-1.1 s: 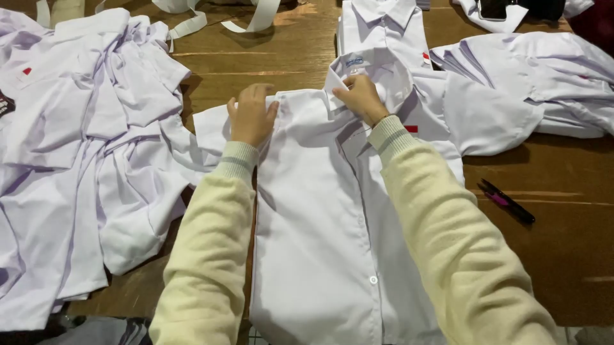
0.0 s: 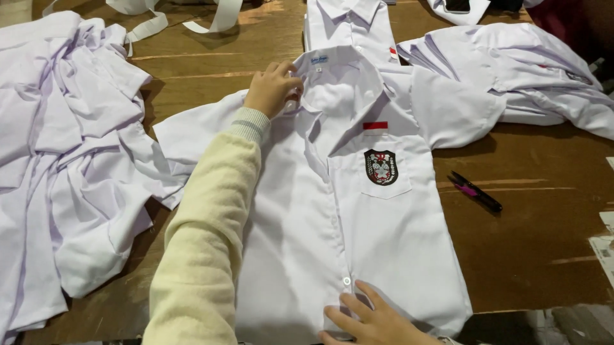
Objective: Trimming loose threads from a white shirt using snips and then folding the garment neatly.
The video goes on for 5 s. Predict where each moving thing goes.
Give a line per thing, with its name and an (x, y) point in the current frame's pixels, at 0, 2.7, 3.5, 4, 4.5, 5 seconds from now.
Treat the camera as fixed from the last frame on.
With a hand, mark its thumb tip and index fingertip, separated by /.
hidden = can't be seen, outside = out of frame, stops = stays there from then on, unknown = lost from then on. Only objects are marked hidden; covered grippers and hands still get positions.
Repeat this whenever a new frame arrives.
black and magenta thread snips: (475, 192) (475, 192) (466, 196) (461, 191) (338, 169) (242, 145)
left hand: (294, 96)/(299, 91) (278, 100)/(283, 97) (229, 171)/(214, 172) (219, 170)/(215, 174) (223, 166)/(218, 162) (221, 174)/(222, 169)

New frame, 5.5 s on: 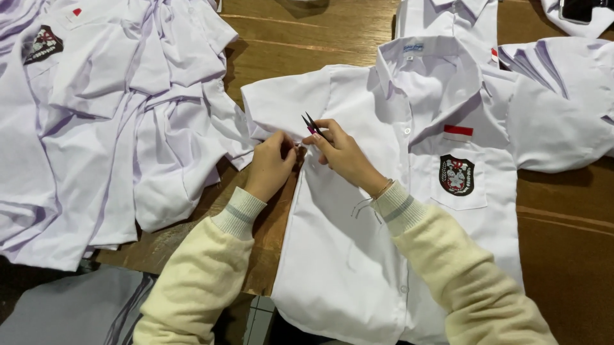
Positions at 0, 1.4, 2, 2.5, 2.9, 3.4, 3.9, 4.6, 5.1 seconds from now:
black and magenta thread snips: (316, 129) (312, 145) (309, 144) (327, 134) (327, 132) (329, 132) (327, 131) stops
left hand: (292, 151)/(292, 146) (293, 142)/(291, 140) (292, 142)/(291, 140) (268, 212)/(259, 220) (213, 327)/(196, 309) (261, 224)/(264, 208) (297, 147)/(295, 141) stops
right hand: (315, 135)/(311, 128) (313, 150)/(314, 139) (312, 148)/(314, 143) (319, 137)/(321, 127) (320, 136)/(321, 126) (320, 136)/(322, 125) (320, 136)/(322, 125) (319, 142)/(321, 130) (320, 141)/(321, 129)

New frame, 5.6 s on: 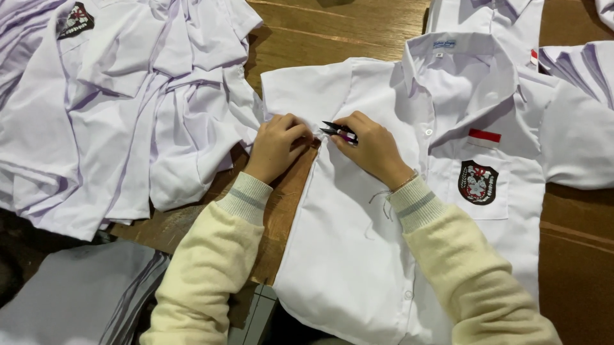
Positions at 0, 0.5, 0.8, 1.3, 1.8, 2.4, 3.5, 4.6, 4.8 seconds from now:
black and magenta thread snips: (340, 131) (326, 139) (321, 138) (319, 138) (321, 137) (350, 107) (356, 103) (355, 105) (362, 103)
left hand: (307, 143)/(306, 138) (308, 138)/(304, 135) (308, 137)/(304, 134) (308, 136)/(303, 134) (308, 134)/(304, 132) (211, 301)/(209, 312) (315, 137)/(311, 131) (312, 135)/(309, 131) (315, 134)/(305, 136)
right hand: (335, 138)/(336, 125) (329, 143)/(332, 136) (326, 141)/(332, 139) (325, 140)/(332, 141) (325, 139)/(330, 136) (352, 113)/(350, 108) (358, 107)/(357, 104) (357, 110)/(356, 106) (367, 104)/(358, 104)

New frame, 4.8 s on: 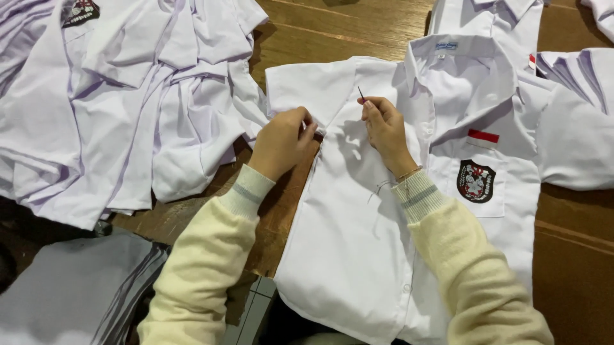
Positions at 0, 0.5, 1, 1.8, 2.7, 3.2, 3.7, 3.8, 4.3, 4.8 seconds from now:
black and magenta thread snips: (364, 100) (450, 113) (547, 223) (542, 222) (586, 223) outside outside outside (541, 176) (541, 170)
left hand: (317, 130)/(308, 131) (326, 165)/(315, 160) (286, 174)/(283, 164) (169, 279)/(166, 279) (467, 192)/(470, 191) (521, 240)/(543, 237) (526, 208)/(535, 199) (521, 163)/(521, 147) (503, 148)/(506, 115) (494, 148)/(515, 112)
right hand: (369, 101)/(360, 102) (468, 96)/(433, 104) (559, 203)/(530, 204) (556, 208)/(527, 209) (575, 214)/(590, 211) (599, 194)/outside (608, 154)/outside (579, 151)/outside (500, 168)/(539, 174) (497, 169)/(541, 167)

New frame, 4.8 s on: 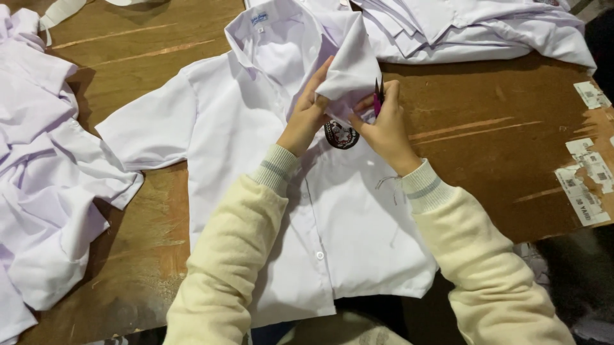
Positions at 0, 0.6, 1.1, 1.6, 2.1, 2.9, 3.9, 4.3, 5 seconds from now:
black and magenta thread snips: (378, 99) (408, 92) (400, 94) (404, 94) (404, 94) (382, 113) (365, 125) (361, 126) (368, 118)
left hand: (328, 100)/(333, 58) (312, 86)/(294, 84) (354, 101)/(321, 57) (354, 108)/(350, 87) (370, 122)/(366, 112) (341, 105)/(340, 95) (345, 108)/(344, 102) (344, 112)/(344, 104) (341, 107)/(338, 98)
right hand: (348, 114)/(377, 97) (379, 108)/(402, 91) (374, 109)/(392, 94) (371, 101)/(396, 94) (372, 105)/(395, 95) (367, 117)/(380, 99) (350, 128)/(367, 118) (349, 125)/(361, 119) (356, 121)/(369, 111)

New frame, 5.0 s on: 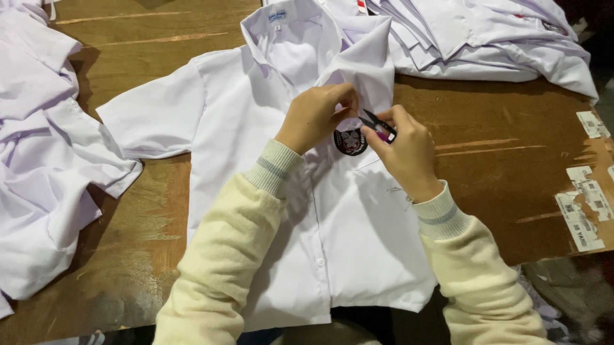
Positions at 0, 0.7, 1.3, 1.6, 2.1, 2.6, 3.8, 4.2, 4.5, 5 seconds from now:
black and magenta thread snips: (379, 127) (425, 95) (414, 111) (368, 109) (492, 102) (436, 108) (295, 163) (287, 183) (287, 182) (294, 146)
left hand: (353, 113)/(352, 104) outside (58, 275)/(65, 243) (118, 153)/(111, 158) (126, 133)/(116, 142) (251, 126)/(240, 127) (240, 150)/(229, 107) (243, 139)/(226, 106) (244, 147)/(226, 110) (256, 156)/(239, 111)
right hand: (366, 129)/(381, 120) (421, 93)/(426, 96) (385, 109)/(402, 103) (345, 122)/(374, 104) (466, 106)/(487, 103) (406, 106)/(426, 98) (274, 151)/(285, 157) (270, 161)/(280, 174) (271, 161)/(283, 176) (264, 151)/(290, 141)

